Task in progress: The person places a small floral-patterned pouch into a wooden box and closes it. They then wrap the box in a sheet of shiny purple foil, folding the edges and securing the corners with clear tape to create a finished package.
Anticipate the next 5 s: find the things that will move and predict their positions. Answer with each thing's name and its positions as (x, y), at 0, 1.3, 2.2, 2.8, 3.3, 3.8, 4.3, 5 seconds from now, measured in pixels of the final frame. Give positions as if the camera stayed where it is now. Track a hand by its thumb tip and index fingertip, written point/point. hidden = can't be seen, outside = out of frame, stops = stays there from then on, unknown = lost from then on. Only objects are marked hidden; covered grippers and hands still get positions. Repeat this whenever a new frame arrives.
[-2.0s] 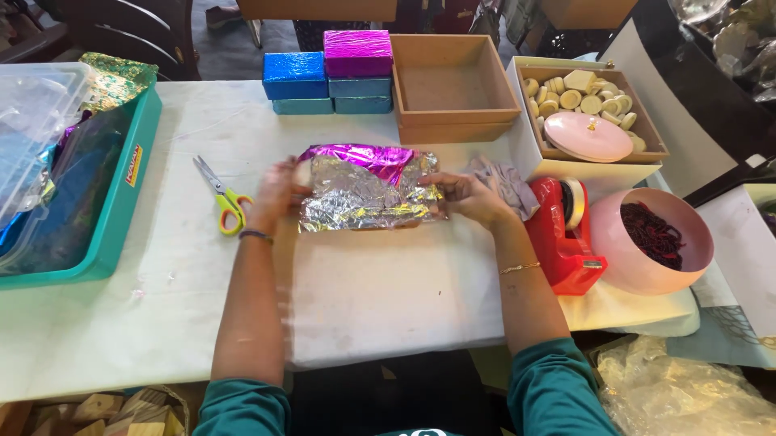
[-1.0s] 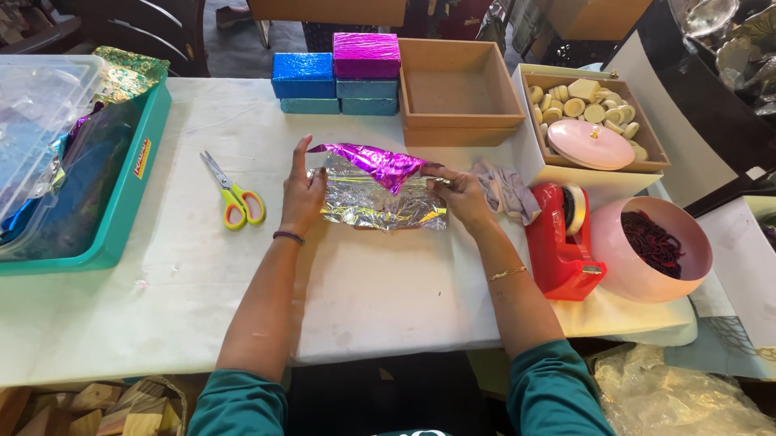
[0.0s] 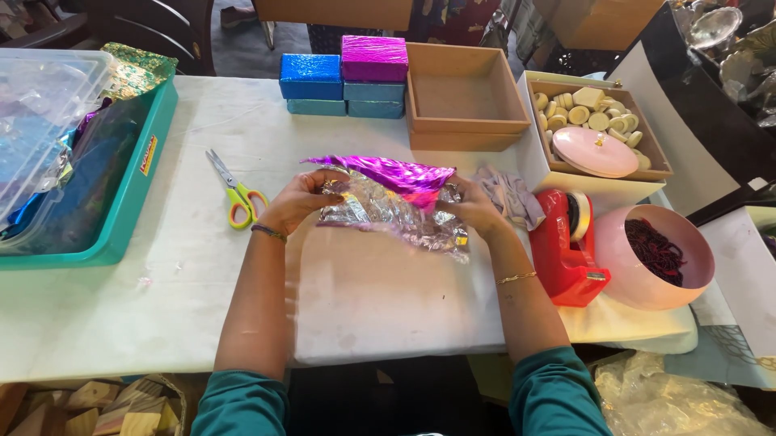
shiny purple and silver foil sheet: (390, 203) (375, 202) (382, 213) (378, 234) (393, 253) (357, 241) (338, 218) (343, 249)
small wooden box: hidden hidden hidden hidden hidden hidden (410, 206) (433, 163)
left hand: (339, 201)/(347, 180) (311, 155)/(307, 162) (327, 160)/(330, 170) (318, 162)/(323, 167) (341, 165)/(343, 180) (290, 151)/(289, 160) (270, 151)/(265, 156) (390, 231)/(366, 192)
right hand: (435, 207)/(431, 183) (419, 205)/(419, 180) (432, 174)/(434, 186) (443, 177)/(445, 176) (439, 170)/(436, 183) (439, 172)/(434, 175) (416, 239)/(405, 182) (436, 190)/(458, 152)

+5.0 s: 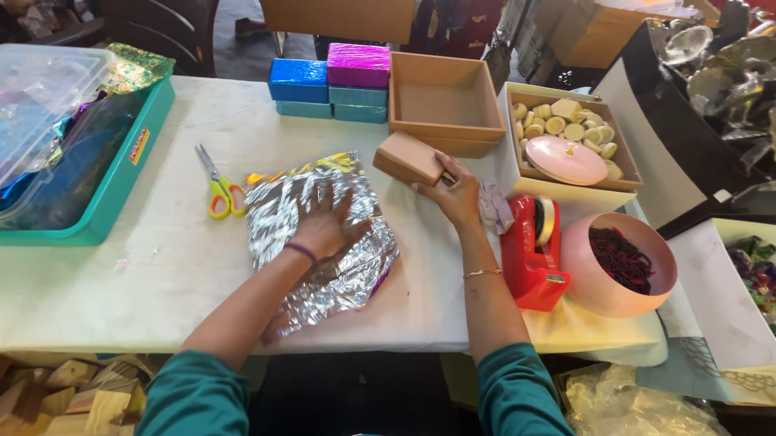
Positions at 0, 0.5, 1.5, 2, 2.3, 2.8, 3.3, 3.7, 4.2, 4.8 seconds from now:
shiny purple and silver foil sheet: (323, 240) (364, 210) (355, 222) (355, 222) (355, 222) (358, 198) (362, 181) stops
small wooden box: (410, 160) (389, 160) (356, 182) (354, 189) (355, 195) (357, 184) (357, 184) hidden hidden hidden
left hand: (369, 226)/(350, 188) (379, 216)/(364, 170) (338, 179)/(323, 156) (345, 192)/(324, 166) (343, 220)/(325, 168) (313, 197)/(313, 193) (335, 165)/(331, 169) (335, 168)/(331, 170) stops
right hand: (415, 188)/(438, 153) (396, 191)/(417, 151) (383, 192)/(392, 167) (381, 196)/(389, 178) (380, 206)/(394, 176) (419, 240)/(394, 177) (408, 208)/(405, 203) (418, 186)/(422, 164) (383, 186)/(393, 165) (376, 193)/(386, 173)

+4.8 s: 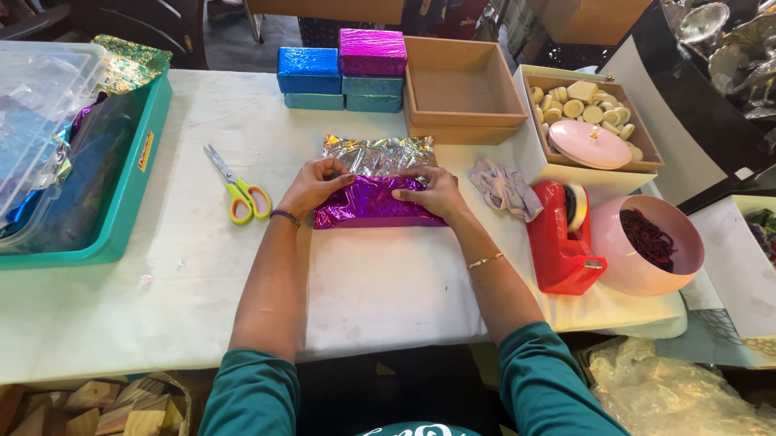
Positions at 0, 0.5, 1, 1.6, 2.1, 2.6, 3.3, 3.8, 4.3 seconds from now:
left hand: (352, 177)/(347, 179) (335, 176)/(332, 167) (387, 190)/(367, 176) (390, 195)/(369, 180) (383, 187)/(370, 180) (373, 174)/(360, 176) (348, 177)/(339, 183) (405, 241)/(403, 157) (395, 232)/(399, 175)
right hand: (394, 198)/(401, 175) (392, 196)/(400, 175) (393, 192)/(399, 175) (394, 175)/(397, 175) (387, 188)/(398, 175) (391, 180)/(396, 183) stops

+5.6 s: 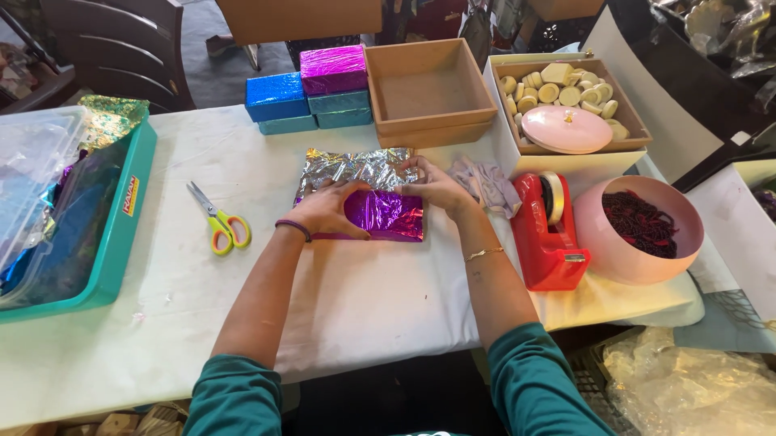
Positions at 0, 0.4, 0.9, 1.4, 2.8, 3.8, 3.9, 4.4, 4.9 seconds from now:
left hand: (364, 244)/(367, 189) (365, 242)/(368, 189) (367, 243)/(364, 188) (346, 192)/(342, 196) (323, 166)/(317, 171) (364, 201)/(356, 201) (361, 204)/(358, 201) (355, 194)/(360, 195) (348, 168)/(351, 167)
right hand: (396, 190)/(398, 172) (393, 187)/(401, 164) (368, 212)/(366, 197) (370, 213)/(366, 195) (364, 223)/(356, 193) (383, 209)/(386, 190) (387, 207)/(387, 188) (355, 240)/(363, 203) (358, 244)/(360, 205)

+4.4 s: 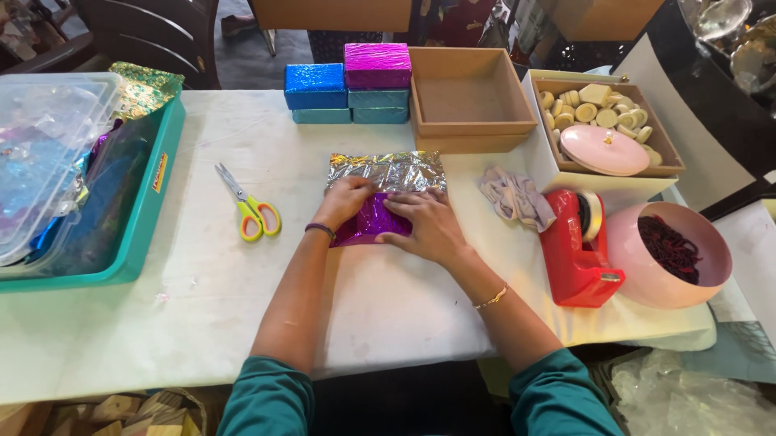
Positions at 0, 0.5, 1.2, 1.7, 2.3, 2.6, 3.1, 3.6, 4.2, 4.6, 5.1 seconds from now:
shiny purple and silver foil sheet: (384, 199) (388, 203) (388, 215) (381, 217) (390, 214) (390, 214) (386, 210) (381, 202) stops
left hand: (375, 192)/(378, 194) (369, 165)/(372, 165) (378, 237)/(385, 213) (366, 253)/(338, 214) (381, 246)/(381, 212) (375, 242)/(381, 220) (373, 235)/(376, 222) (375, 229)/(376, 216) (372, 225)/(374, 213) (372, 222)/(374, 209) (373, 212)/(359, 198)
right hand: (378, 239)/(387, 203) (380, 243)/(385, 204) (384, 247)/(393, 180) (380, 247)/(390, 191) (392, 238)/(400, 187) (423, 238)/(439, 155) (439, 211)/(429, 177) (437, 198)/(429, 189) (440, 160)/(439, 165) (433, 167)/(448, 157) (396, 221)/(388, 203)

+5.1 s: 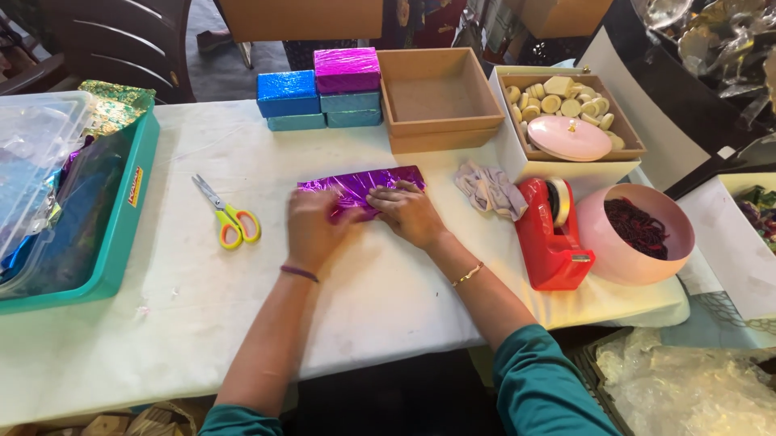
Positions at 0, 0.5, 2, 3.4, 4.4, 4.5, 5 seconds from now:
left hand: (353, 208)/(338, 196) (300, 174)/(282, 163) (363, 220)/(357, 193) (365, 204)/(353, 194) (387, 195)/(347, 167) (381, 201)/(345, 170) (357, 219)/(351, 191)
right hand: (377, 216)/(368, 199) (379, 218)/(371, 201) (381, 208)/(378, 201) (373, 206)/(377, 175) (377, 206)/(377, 176) (377, 209)/(378, 176) (377, 209)/(380, 188)

